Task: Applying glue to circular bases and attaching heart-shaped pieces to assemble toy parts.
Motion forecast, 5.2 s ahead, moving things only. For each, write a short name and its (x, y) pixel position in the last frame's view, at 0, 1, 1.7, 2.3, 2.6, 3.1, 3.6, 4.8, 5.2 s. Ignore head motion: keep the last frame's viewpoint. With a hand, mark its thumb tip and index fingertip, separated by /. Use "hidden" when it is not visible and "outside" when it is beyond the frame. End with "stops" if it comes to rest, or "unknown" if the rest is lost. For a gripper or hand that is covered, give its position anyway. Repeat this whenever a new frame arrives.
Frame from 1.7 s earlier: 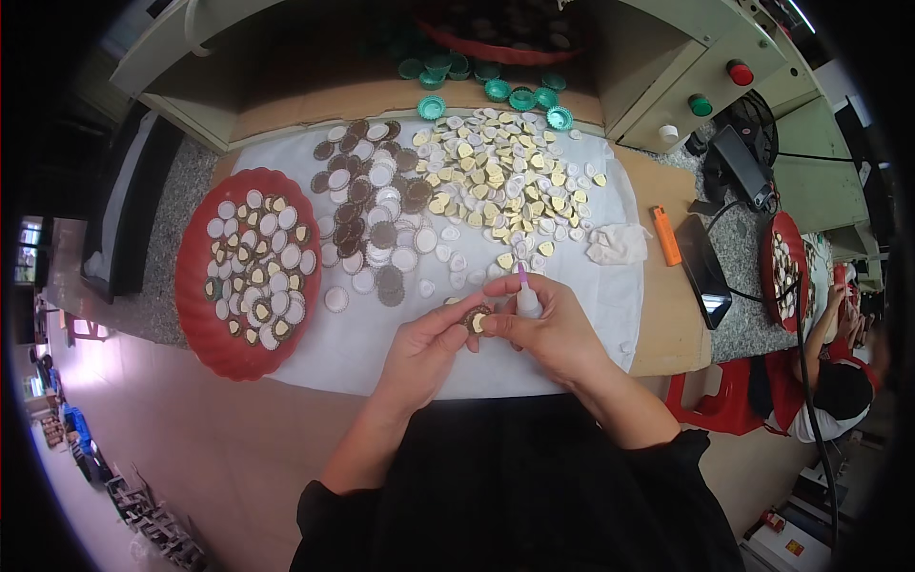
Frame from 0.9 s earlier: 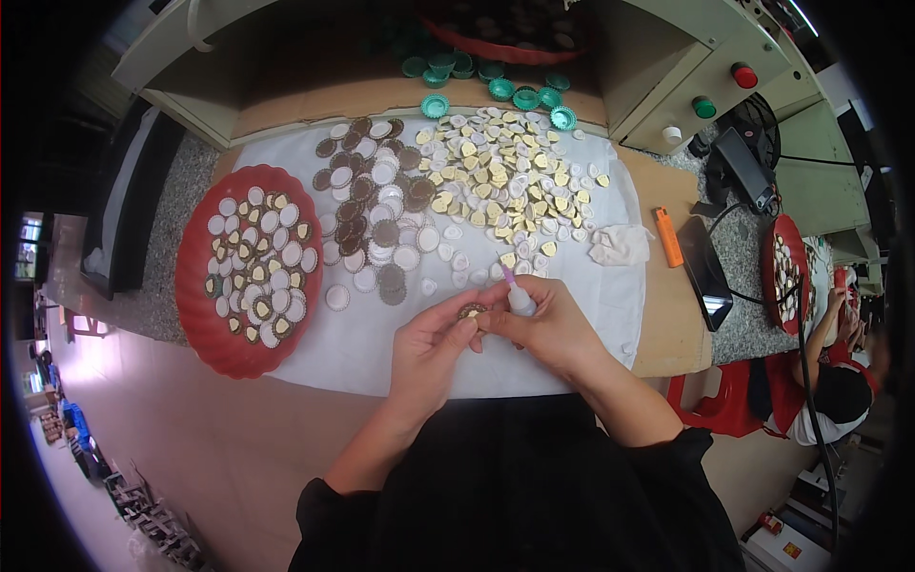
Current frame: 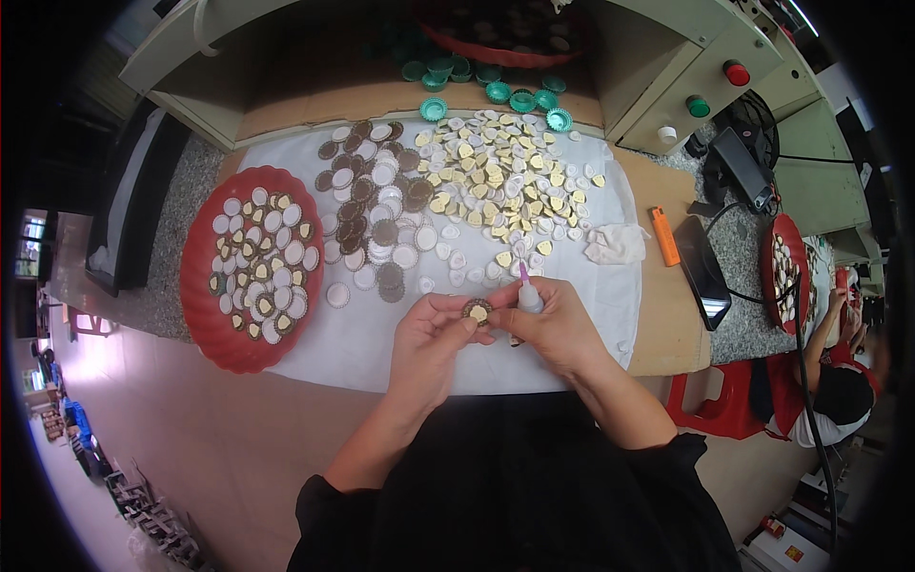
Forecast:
small glue bottle with purple tip: (529, 295) (544, 296) (556, 274) (570, 292) (554, 314) (547, 312) (544, 315) (541, 319) (569, 303)
round brown base with gold heart attached: (478, 312) (280, 295) hidden hidden hidden hidden hidden hidden hidden
round brown base: (390, 273) (390, 273) (436, 297) (478, 303) (473, 300) (473, 301) (472, 301) (469, 299) (462, 298)
left hand: (471, 321)/(472, 305) (285, 298)/(271, 281) (437, 305)/(435, 275) (463, 303)/(486, 282) (460, 307)/(480, 278) stops
right hand: (497, 316)/(492, 309) (545, 292)/(535, 270) (574, 278)/(564, 258) (584, 293)/(577, 274) (552, 325)/(560, 298) (541, 326)/(554, 299) (533, 331)/(553, 299) (530, 333)/(548, 302) (567, 315)/(575, 287)

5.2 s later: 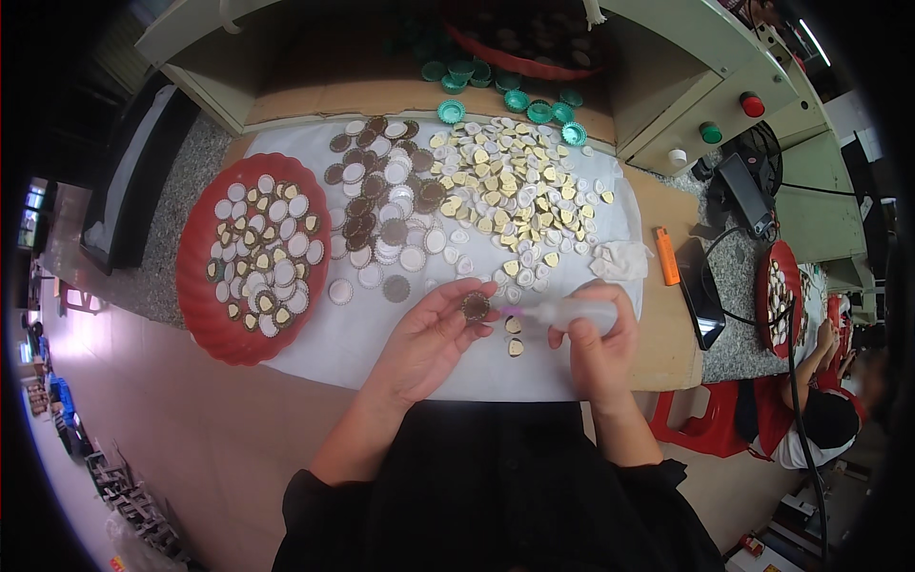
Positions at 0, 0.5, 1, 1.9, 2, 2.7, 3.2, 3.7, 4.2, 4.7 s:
small glue bottle with purple tip: (575, 315) (581, 318) (535, 322) (535, 310) (534, 310) (524, 303) (510, 301) (534, 311) (539, 314) (545, 318)
round brown base: (468, 303) (459, 301) (453, 296) (483, 319) (482, 320) (475, 314) (464, 301) (480, 308) (483, 313) (490, 321)
gold heart piece: (513, 325) (513, 325) (503, 324) (484, 322) (483, 323) (476, 317) (464, 302) (482, 310) (484, 315) (490, 324)
right hand: (573, 326)/(581, 300) (556, 329)/(553, 314) (537, 333)/(525, 317) (501, 326)/(510, 317) (498, 329)/(508, 320) (489, 322)/(494, 310) (483, 309)/(495, 298) (497, 323)/(493, 314) (506, 327)/(499, 320) (511, 333)/(504, 326)

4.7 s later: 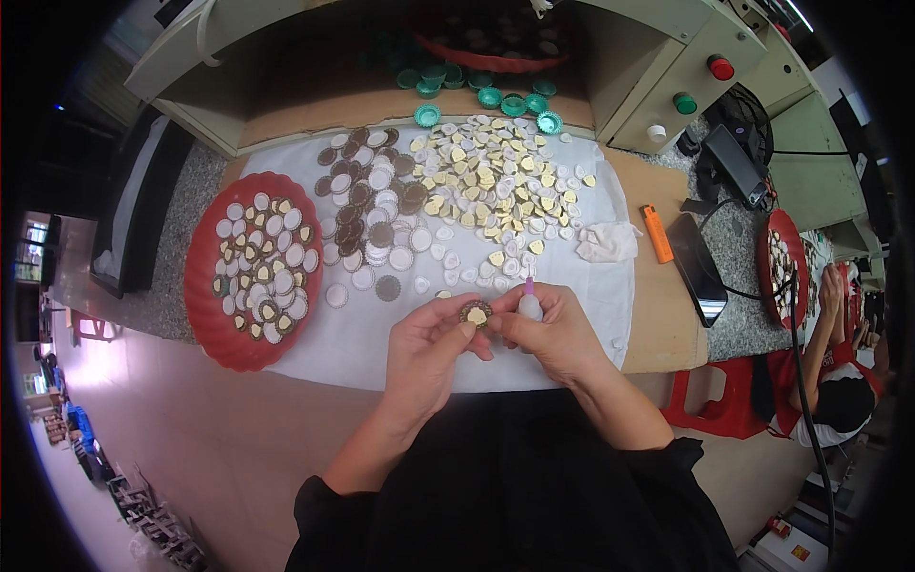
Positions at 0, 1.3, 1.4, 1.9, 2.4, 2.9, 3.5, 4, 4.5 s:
small glue bottle with purple tip: (530, 306) (544, 288) (555, 293) (565, 285) (550, 286) (548, 283) (523, 288) (544, 284) (539, 315)
round brown base: (476, 313) (357, 288) (283, 289) hidden hidden hidden hidden hidden hidden
round brown base: (387, 287) (387, 287) (387, 287) (392, 285) (421, 308) (456, 313) (482, 332) (456, 309) (456, 311)
gold heart piece: (476, 316) (357, 291) hidden hidden hidden hidden hidden hidden hidden
left hand: (472, 328)/(481, 299) (357, 299)/(348, 282) (286, 295)/(276, 283) (402, 303)/(390, 277) (427, 306)/(436, 289) (439, 304)/(466, 289) (468, 324)/(498, 309) (440, 306)/(471, 290) (438, 310)/(470, 289)
right hand: (497, 323)/(491, 317) (519, 296)/(513, 288) (563, 266)/(542, 269) (580, 264)/(553, 261) (567, 286)/(557, 271) (573, 277)/(557, 266) (538, 281)/(524, 273) (567, 272)/(546, 267) (541, 326)/(549, 304)

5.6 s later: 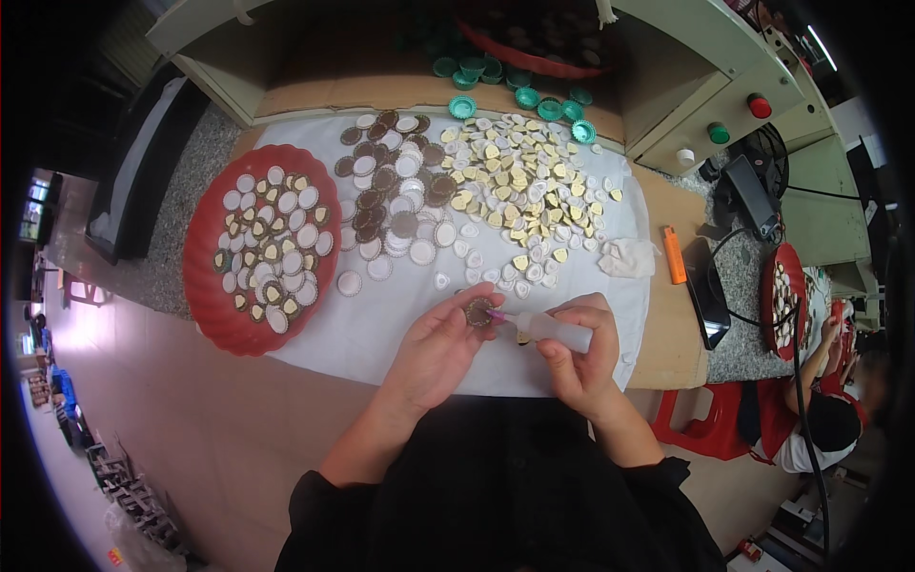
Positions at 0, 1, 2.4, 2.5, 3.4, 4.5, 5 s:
small glue bottle with purple tip: (552, 330) (557, 336) (586, 340) (582, 340) (582, 322) (577, 318) (571, 311)
round brown base: (479, 312) (483, 313) (473, 307) (475, 308) (491, 315) (524, 329) (521, 324)
left hand: (459, 310)/(492, 290) (463, 313)/(494, 291) (451, 308)/(484, 282) (451, 309)/(484, 282) (474, 316)/(501, 293) (510, 332)/(532, 308) (505, 328)/(525, 304)
right hand: (537, 347)/(563, 315) (544, 351)/(569, 321) (566, 344)/(561, 342) (558, 342)/(559, 339) (543, 324)/(543, 312) (539, 334)/(549, 313) (532, 328)/(544, 310)

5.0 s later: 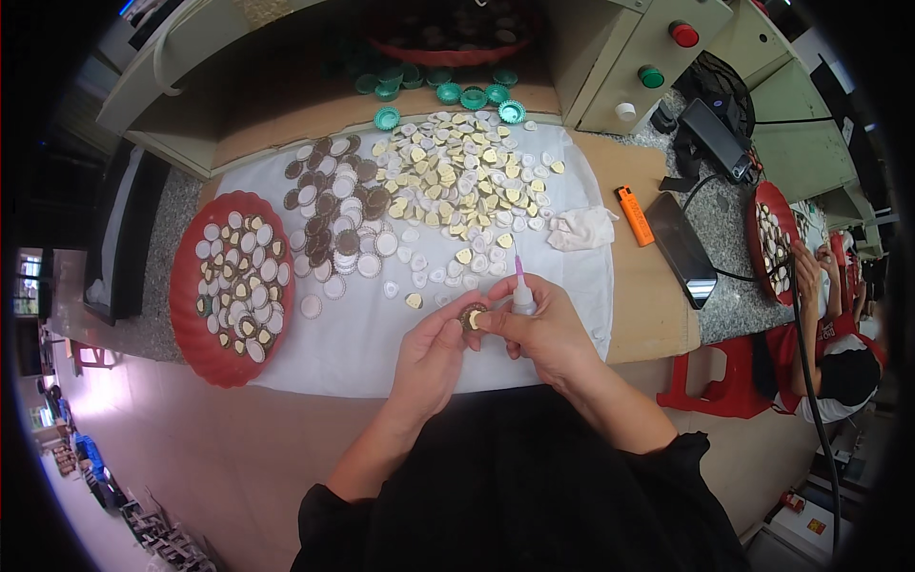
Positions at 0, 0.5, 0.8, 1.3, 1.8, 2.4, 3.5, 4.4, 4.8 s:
left hand: (458, 325)/(477, 298) (476, 329)/(474, 292) (477, 327)/(481, 298) (468, 328)/(479, 301) (469, 325)/(481, 306) (479, 336)/(479, 296) (471, 345)/(475, 309) stops
right hand: (482, 320)/(496, 299) (476, 315)/(488, 304) (484, 317)/(492, 306) (488, 321)/(488, 314) (486, 319)/(488, 316) (496, 315)/(493, 310) (492, 324)/(499, 324) (484, 325)/(492, 322) unknown

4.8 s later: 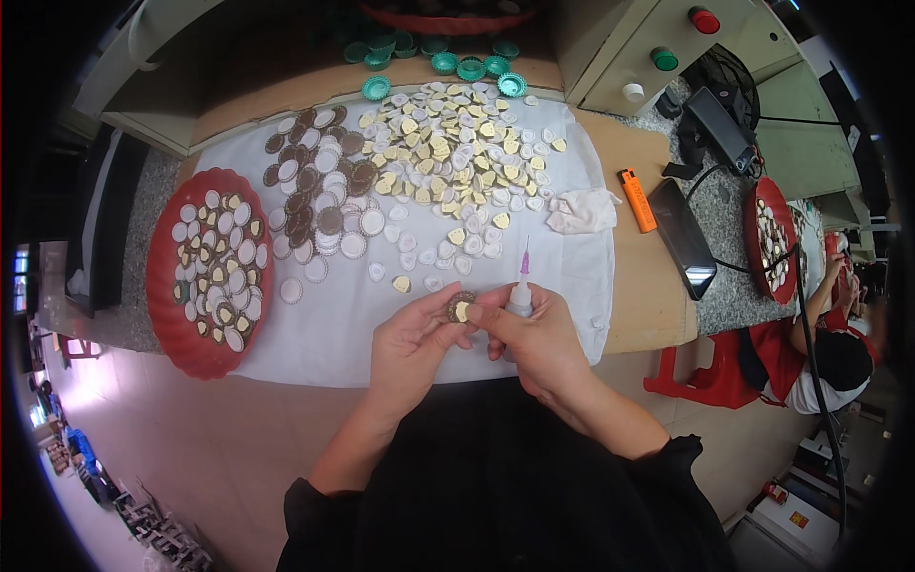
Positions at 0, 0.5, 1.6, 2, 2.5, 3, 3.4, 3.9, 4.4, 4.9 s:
round brown base: (462, 307) (460, 306) (462, 306) (455, 308) (455, 299) (461, 304) (466, 310) (463, 311) (277, 292) hidden
gold heart piece: (462, 310) (462, 308) (462, 308) (457, 310) (456, 301) (463, 307) (466, 311) (463, 313) (278, 295) hidden
left hand: (459, 327)/(459, 286) (457, 324)/(459, 286) (459, 322)/(463, 287) (455, 321)/(461, 293) (455, 308)/(451, 277) (455, 311)/(463, 297) (457, 321)/(467, 298) (469, 318)/(474, 309) (288, 298)/(275, 280) (317, 304)/(308, 270)

